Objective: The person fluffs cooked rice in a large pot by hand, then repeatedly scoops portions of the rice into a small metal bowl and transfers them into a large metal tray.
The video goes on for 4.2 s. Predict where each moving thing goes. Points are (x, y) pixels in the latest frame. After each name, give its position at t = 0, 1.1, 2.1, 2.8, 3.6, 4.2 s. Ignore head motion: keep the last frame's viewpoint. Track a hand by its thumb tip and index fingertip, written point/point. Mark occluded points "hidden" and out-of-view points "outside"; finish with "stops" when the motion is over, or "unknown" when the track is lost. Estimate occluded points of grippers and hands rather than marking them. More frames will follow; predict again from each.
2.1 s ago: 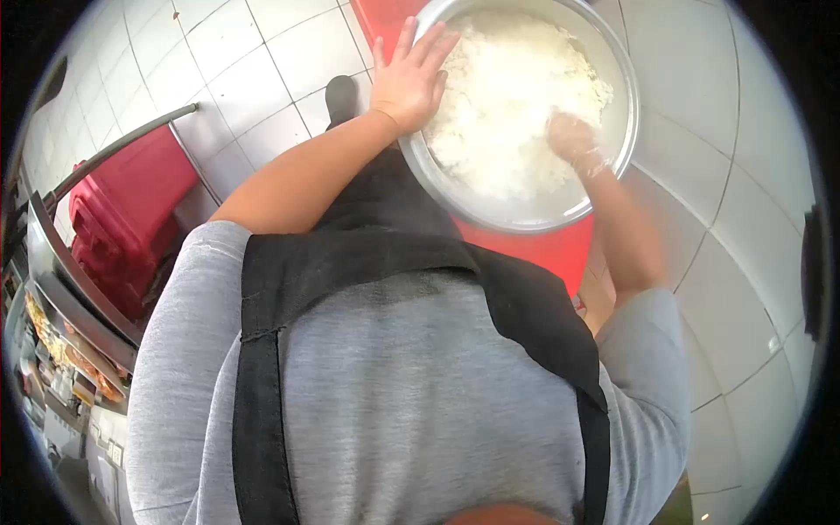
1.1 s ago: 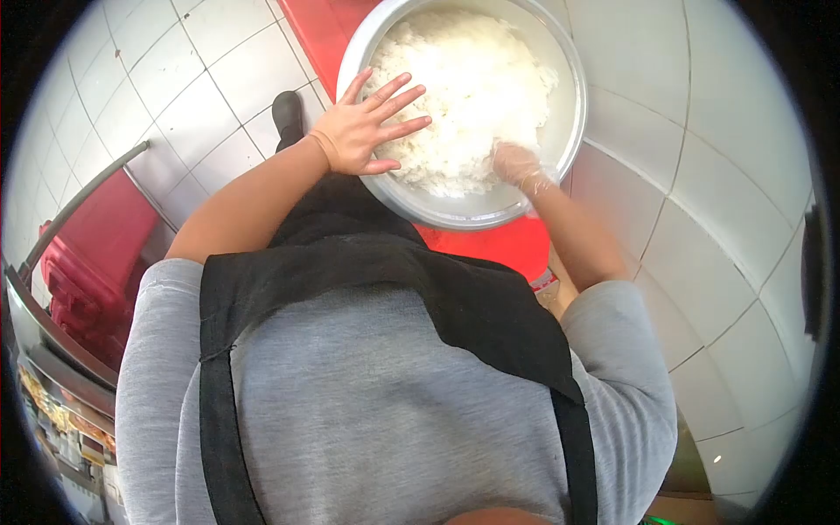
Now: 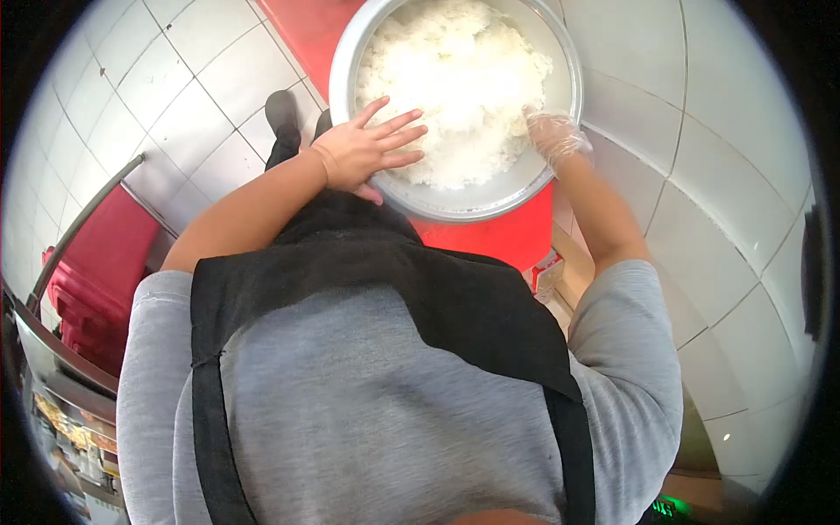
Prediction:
right hand: (535, 117)/(538, 114) (536, 147)/(534, 137) (537, 146)/(539, 145) (470, 174)/(472, 175) (545, 75)/(547, 74) (491, 126)/(488, 124)

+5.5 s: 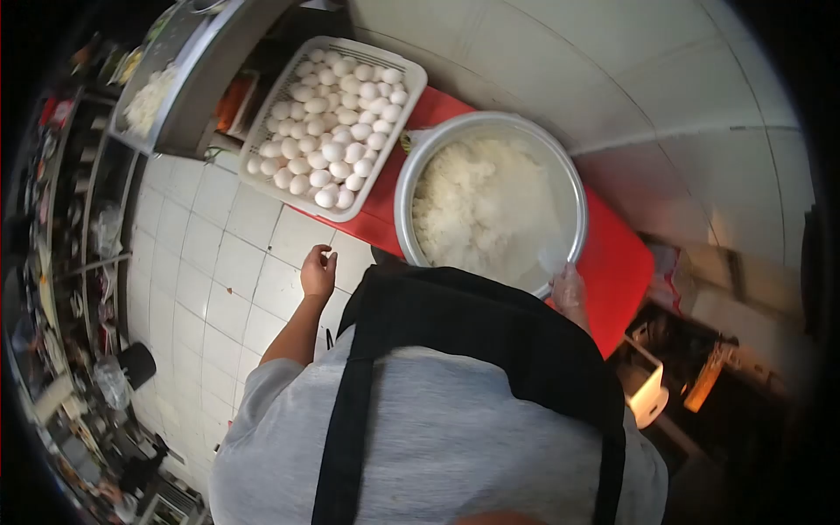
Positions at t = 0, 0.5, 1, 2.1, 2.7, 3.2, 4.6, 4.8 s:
white plastic rice paddle: (553, 259) hidden hidden hidden hidden hidden (494, 223) (481, 231)
left hand: (336, 259)/(328, 251) (423, 177)/(413, 152) (413, 185)/(401, 160) (416, 185)/(408, 160) (414, 185)/(407, 160) (417, 185)/(409, 161) (198, 3)/outside outside
right hand: (559, 272)/(560, 266) (552, 178)/(555, 174) (539, 174)/(540, 167) (480, 205)/(476, 201) (441, 184)/(447, 180) (490, 205)/(491, 204) (473, 249)/(490, 241) (460, 254)/(476, 248)

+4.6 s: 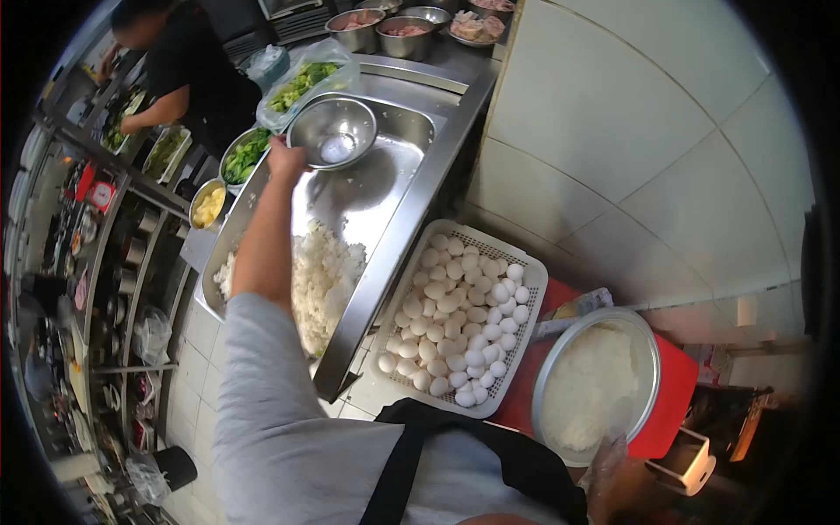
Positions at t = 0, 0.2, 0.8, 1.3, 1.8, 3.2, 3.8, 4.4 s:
small metal bowl: (332, 133) (341, 75) (411, 70) (314, 49) (532, 402) (595, 409) (587, 417) (568, 418)
white plastic rice paddle: (621, 417) (613, 425) (606, 478) (611, 418) hidden hidden hidden hidden
left hand: (302, 151)/(286, 139) (308, 92)/(287, 89) (385, 56)/(374, 56) (249, 71)/(261, 70) (506, 412)/(505, 411) (592, 408)/(585, 409) (571, 418)/(569, 418) (548, 424)/(544, 425)
right hand: (609, 440)/(617, 430) (601, 445)/(609, 436) (590, 486)/(588, 487) (626, 433)/(623, 431) (619, 396)/(618, 399) (620, 404)/(621, 388) (621, 415)/(619, 411) (622, 412)/(620, 409)

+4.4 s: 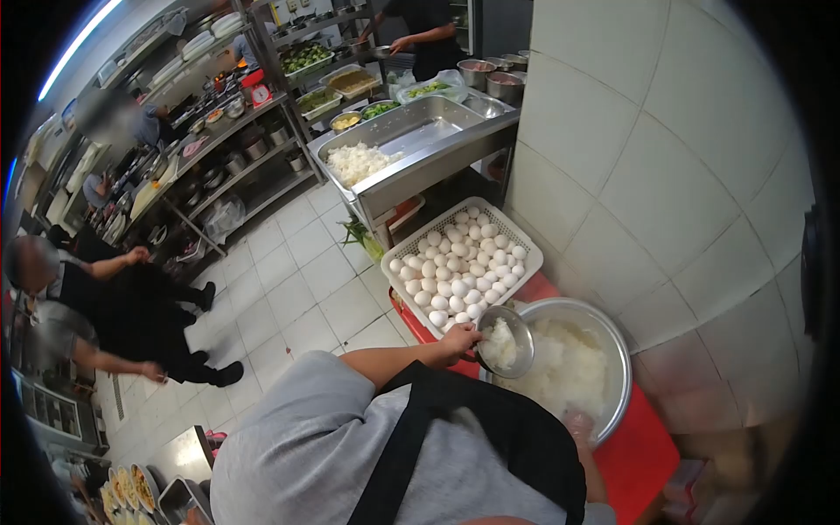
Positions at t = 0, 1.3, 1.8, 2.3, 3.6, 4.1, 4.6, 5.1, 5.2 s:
small metal bowl: (504, 343) (323, 328) (149, 290) (241, 284) (486, 335) (541, 363) (507, 316) (483, 312) (488, 312)
left hand: (484, 336)/(480, 336) (307, 345)/(303, 349) (142, 312)/(144, 312) (223, 303)/(223, 307) (473, 329)/(461, 329) (521, 357)/(515, 357) (479, 314)/(482, 305) (457, 311)/(458, 303) (465, 310)/(467, 303)
right hand: (570, 415)/(569, 415) (504, 385)/(509, 381) (497, 383)/(501, 377) (496, 382)/(499, 376) (543, 402)/(542, 394) (567, 391)/(571, 373) (551, 388)/(550, 391) (528, 391)/(528, 392) (544, 393)/(547, 390)

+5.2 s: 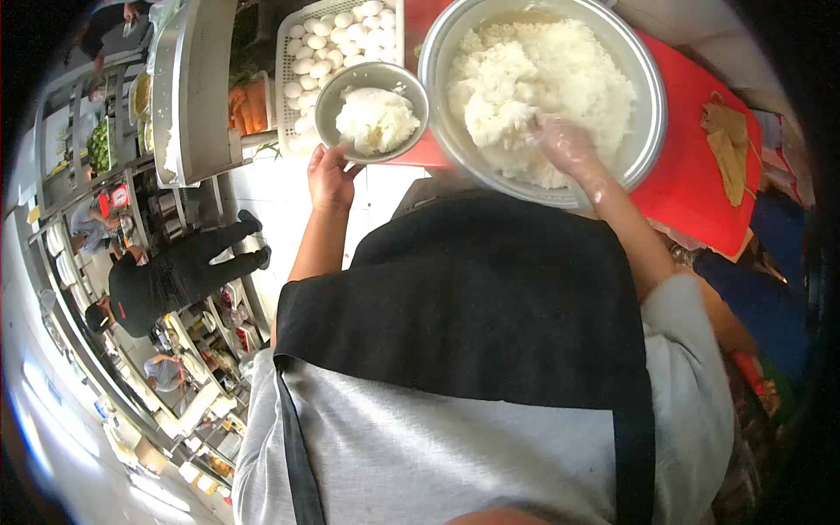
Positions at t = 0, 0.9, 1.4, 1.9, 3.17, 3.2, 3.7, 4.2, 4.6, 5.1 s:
small metal bowl: (371, 113) (439, 67) (95, 163) (149, 65) (191, 234) (195, 239) (242, 226) (299, 180) (403, 94) (389, 124)
white plastic rice paddle: (517, 122) (554, 87) (581, 62) (537, 121) hidden hidden hidden hidden (504, 70) (517, 76)
left hand: (343, 144)/(342, 132) (398, 98)/(398, 91) (100, 182)/(101, 179) (156, 71)/(159, 69) (194, 276)/(195, 269) (199, 281)/(200, 274) (236, 264)/(237, 262) (277, 219)/(279, 209) (376, 114)/(374, 113) (350, 153)/(353, 144)
right hand: (537, 129)/(540, 121) (605, 129)/(612, 142) (557, 100)/(563, 101) (506, 171)/(523, 173) (530, 51)/(535, 49) (516, 52)/(521, 50) (493, 68)/(500, 66) (493, 112)/(501, 113) (525, 104)/(525, 84) (526, 56)/(531, 59)

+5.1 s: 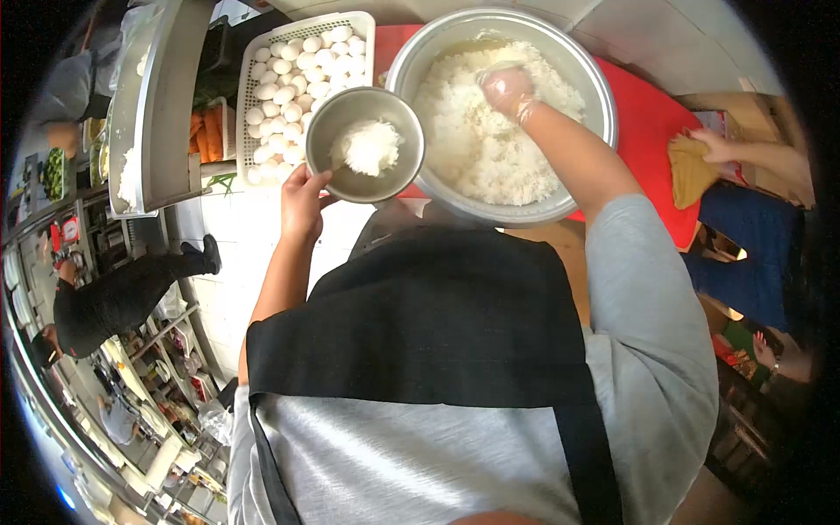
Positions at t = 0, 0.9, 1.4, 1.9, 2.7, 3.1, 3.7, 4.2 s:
small metal bowl: (365, 144) (404, 107) (425, 119) (373, 131) (467, 130) (441, 93) (60, 124) (91, 71)
white plastic rice paddle: (484, 100) (503, 110) (521, 95) (504, 102) (471, 117) (575, 59) (265, 57) (284, 60)
left hand: (327, 173)/(329, 165) (377, 127)/(376, 126) (393, 138)/(395, 129) (346, 163)/(347, 151) (433, 143)/(434, 137) (386, 115)/(395, 105) (59, 141)/(56, 141) (77, 87)/(77, 80)
right hand: (488, 82)/(491, 85) (524, 125)/(519, 112) (551, 111)/(543, 106) (496, 170)/(498, 170) (513, 163)/(496, 128) (576, 145)/(588, 105) (261, 136)/(296, 90) (269, 136)/(298, 102)

